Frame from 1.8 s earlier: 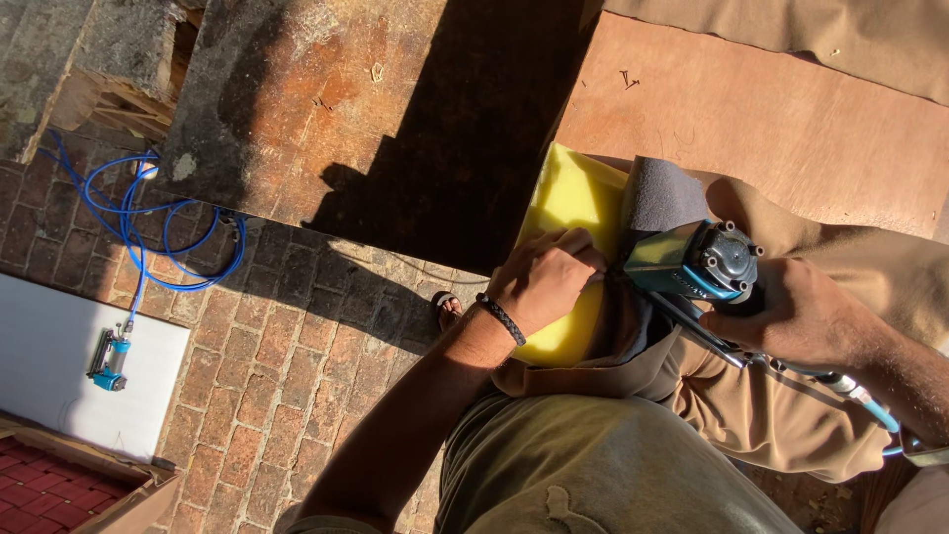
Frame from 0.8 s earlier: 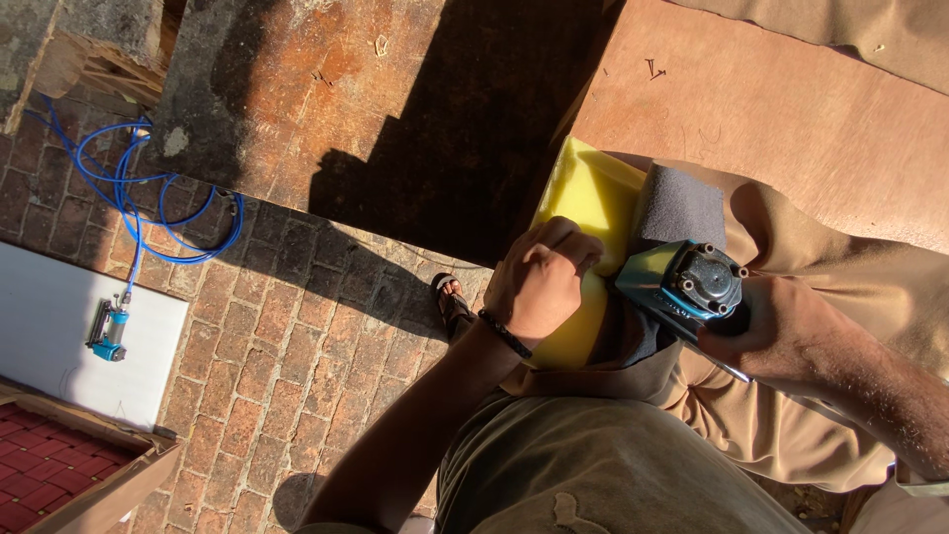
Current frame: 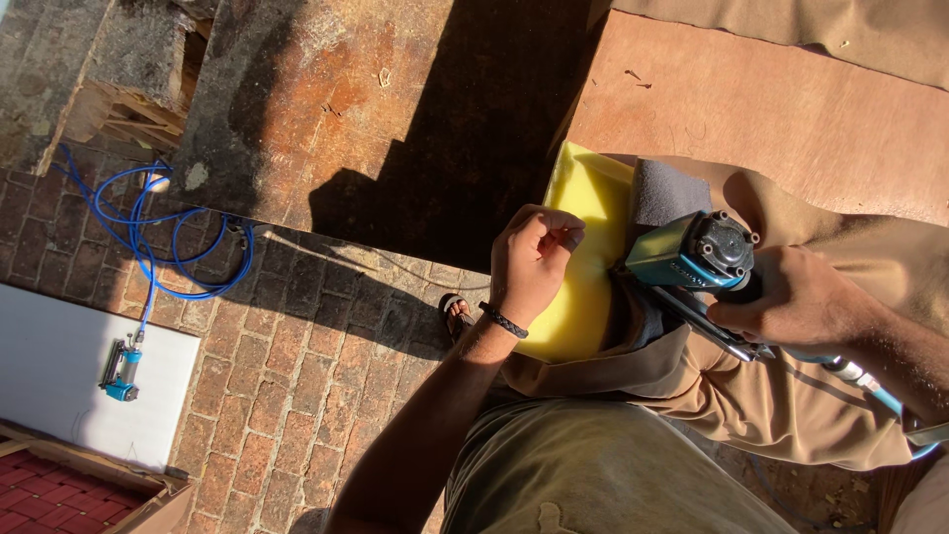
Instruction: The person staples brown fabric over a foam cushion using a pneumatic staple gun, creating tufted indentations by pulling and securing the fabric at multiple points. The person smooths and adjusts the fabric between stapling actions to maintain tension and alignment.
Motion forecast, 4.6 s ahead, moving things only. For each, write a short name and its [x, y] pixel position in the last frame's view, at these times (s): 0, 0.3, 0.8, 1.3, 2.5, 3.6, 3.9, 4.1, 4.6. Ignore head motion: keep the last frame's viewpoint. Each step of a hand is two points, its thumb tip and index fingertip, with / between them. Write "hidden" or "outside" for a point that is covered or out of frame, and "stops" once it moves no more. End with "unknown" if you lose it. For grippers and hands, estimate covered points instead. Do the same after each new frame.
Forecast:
teal pneumatic staple gun: [701, 264] [679, 272] [682, 271] [703, 283] [865, 105] [946, 145] stops
brown tufted upholstery fabric: [756, 363] [756, 363] [756, 363] [756, 363] [813, 331] [726, 319] [778, 319] [823, 306] [820, 320]
left hand: [576, 231]/[575, 228] [582, 226]/[581, 222] [591, 230]/[588, 226] [587, 233]/[585, 228] [636, 294]/[637, 279] [573, 214]/[559, 188] outside/[945, 418] outside outside
right hand: [715, 314]/[739, 309] [701, 322]/[723, 307] [703, 321]/[731, 311] [716, 332]/[744, 320] [843, 152]/[878, 91] outside outside outside outside

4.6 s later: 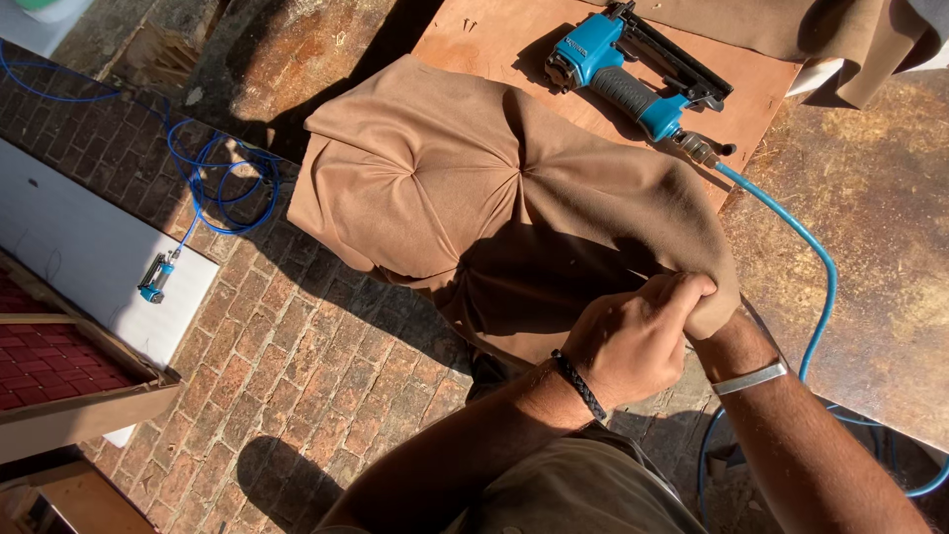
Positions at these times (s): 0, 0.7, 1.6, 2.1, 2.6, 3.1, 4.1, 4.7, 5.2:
brown tufted upholstery fabric: [504, 215] [495, 215] [505, 219] [518, 236] [523, 230] [536, 232] [505, 200] [475, 193] [474, 189]
left hand: [674, 319]/[698, 285] [520, 281]/[511, 263] [509, 190]/[517, 181] [527, 213]/[555, 203] [522, 201]/[552, 192] [540, 217]/[554, 192] [545, 217]/[565, 200] [526, 325]/[530, 288] [588, 231]/[618, 198]
right hand: [630, 258]/[626, 208] [600, 240]/[600, 186] [607, 218]/[603, 172] [592, 294]/[618, 258] [595, 304]/[616, 270] [598, 299]/[617, 266] [597, 290]/[611, 254] [599, 245]/[617, 221] [585, 283]/[592, 265]

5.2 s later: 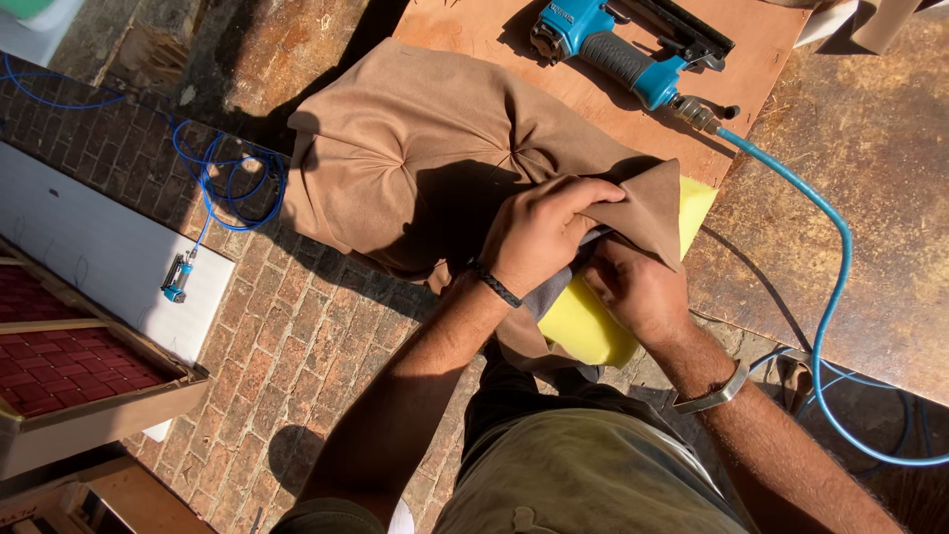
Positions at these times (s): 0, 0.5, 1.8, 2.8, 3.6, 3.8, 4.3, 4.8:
teal pneumatic staple gun: [623, 42] [623, 42] [623, 42] [685, 279] [619, 248] [609, 244] [687, 265] [637, 255]
brown tufted upholstery fabric: [467, 178] [442, 175] [446, 175] [429, 177] stops
left hand: [587, 214]/[615, 179] [580, 281]/[588, 243] [579, 261]/[579, 251] [573, 249]/[569, 250] [568, 257]/[569, 244] [568, 260]/[565, 246] stops
right hand: [589, 266]/[595, 247] [595, 279]/[609, 264] [696, 226]/[695, 217] [733, 345]/[748, 324] [656, 297]/[664, 283] [654, 296]/[651, 274] [703, 326]/[728, 313] [674, 317]/[691, 292]

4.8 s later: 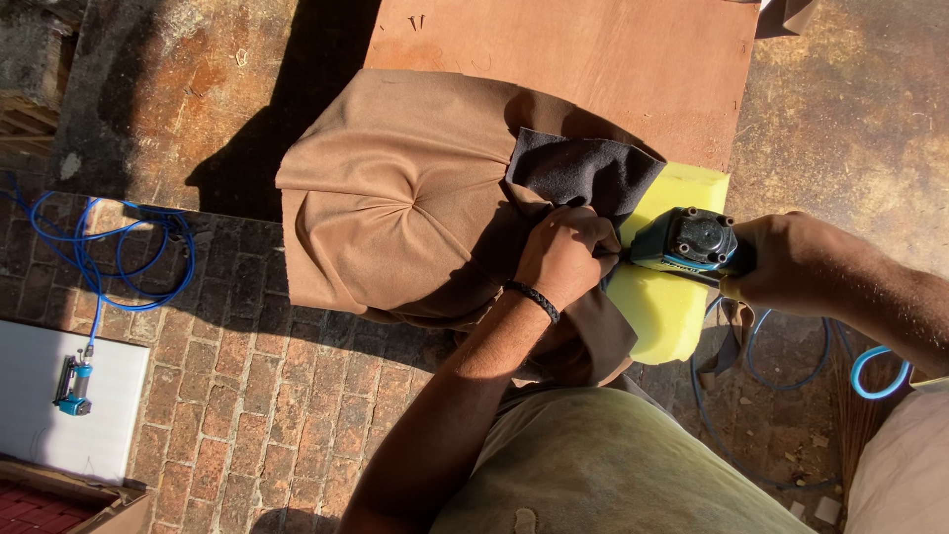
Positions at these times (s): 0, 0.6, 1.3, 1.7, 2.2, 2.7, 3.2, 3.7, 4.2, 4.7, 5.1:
teal pneumatic staple gun: [688, 243] [687, 236] [717, 255] [697, 247] [684, 245] [744, 70] [654, 23] [748, 176] [677, 213] [669, 221] [688, 78]
left hand: [612, 257]/[605, 248] [615, 254]/[610, 247] [594, 254]/[608, 255] [595, 248]/[606, 250] [591, 244]/[604, 244] [601, 233]/[606, 242] [598, 232]/[601, 237] [590, 232]/[594, 236] [581, 228]/[592, 234] [584, 233]/[597, 233] [590, 227]/[595, 235]
right hand: [730, 292]/[731, 266] [724, 284]/[732, 270] [737, 303]/[744, 278] [724, 293]/[739, 267] [730, 286]/[724, 255] [742, 125]/[758, 83] [648, 83]/[647, 14] [748, 224]/[739, 204] [709, 252]/[732, 242] [704, 258]/[721, 233] [708, 126]/[714, 74]

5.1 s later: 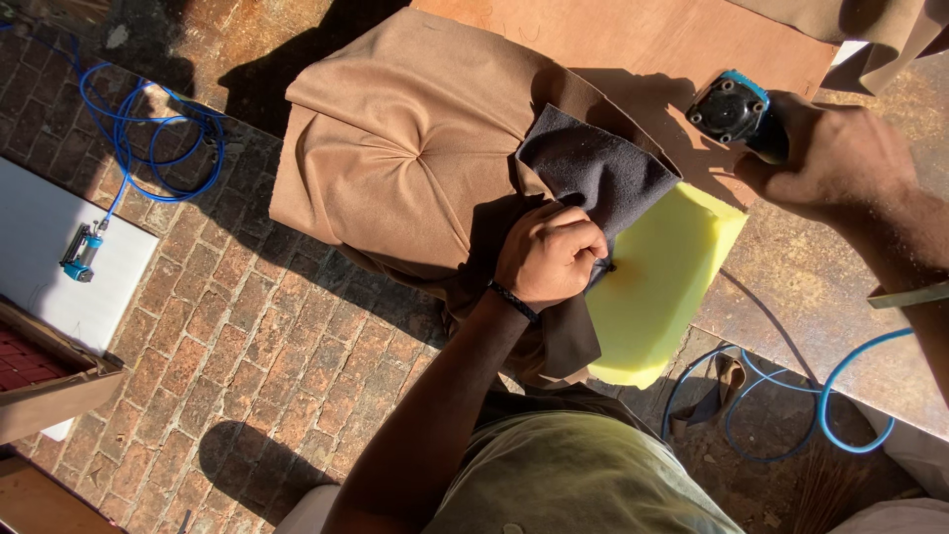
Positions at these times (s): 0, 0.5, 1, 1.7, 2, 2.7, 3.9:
teal pneumatic staple gun: [741, 116] [719, 115] stops
brown tufted upholstery fabric: [452, 175] [456, 171] [514, 206] [491, 187] [477, 178] [493, 185] [480, 181]
left hand: [591, 243]/[593, 253] [564, 229]/[543, 213] [709, 382]/[727, 365] [384, 132]/[363, 87] [476, 206]/[439, 176] [531, 390]/[545, 374] [541, 253]/[561, 234]
right hand: [750, 174]/[774, 121] [721, 233]/[719, 217] [741, 282]/[726, 264] [619, 299]/[615, 275] [637, 251]/[633, 233] [686, 210]/[677, 203] [612, 279]/[613, 308]

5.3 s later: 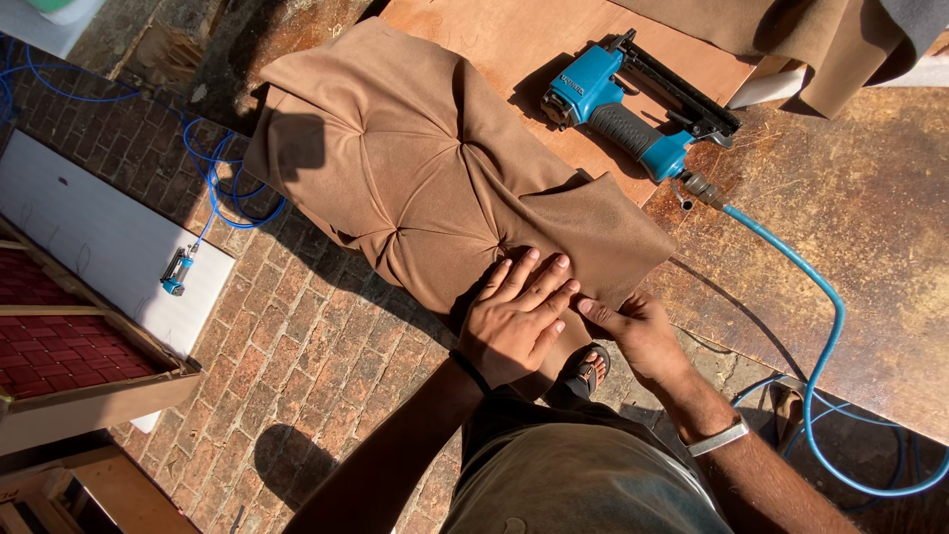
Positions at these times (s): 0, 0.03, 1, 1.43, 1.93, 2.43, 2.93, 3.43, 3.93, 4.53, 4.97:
teal pneumatic staple gun: [630, 111] [630, 111] [630, 111] [630, 111] [630, 111] [630, 111] [636, 102] [619, 332] [610, 334] [690, 201] outside
brown tufted upholstery fabric: [460, 185] [460, 184] [455, 204] [456, 207] [448, 184] [450, 170] [447, 174] [457, 178] [457, 177] [438, 166] [423, 157]
left hand: [560, 324]/[571, 286] [561, 325]/[572, 287] [603, 177]/[598, 179] [631, 197]/[643, 201] [572, 265]/[549, 204] [573, 281]/[588, 224] [568, 271]/[584, 222] [560, 280]/[585, 227] [555, 279]/[585, 228] [504, 208]/[455, 160] [469, 140]/[452, 117]
right hand: [592, 307]/[583, 298] [589, 308]/[582, 297] [587, 333]/[585, 346] [583, 330]/[583, 341] [568, 303]/[574, 314] [637, 228]/[634, 228] [646, 163]/[674, 96] [597, 353]/[602, 342] [584, 349]/[587, 343] [682, 241]/[698, 192] [592, 43]/outside

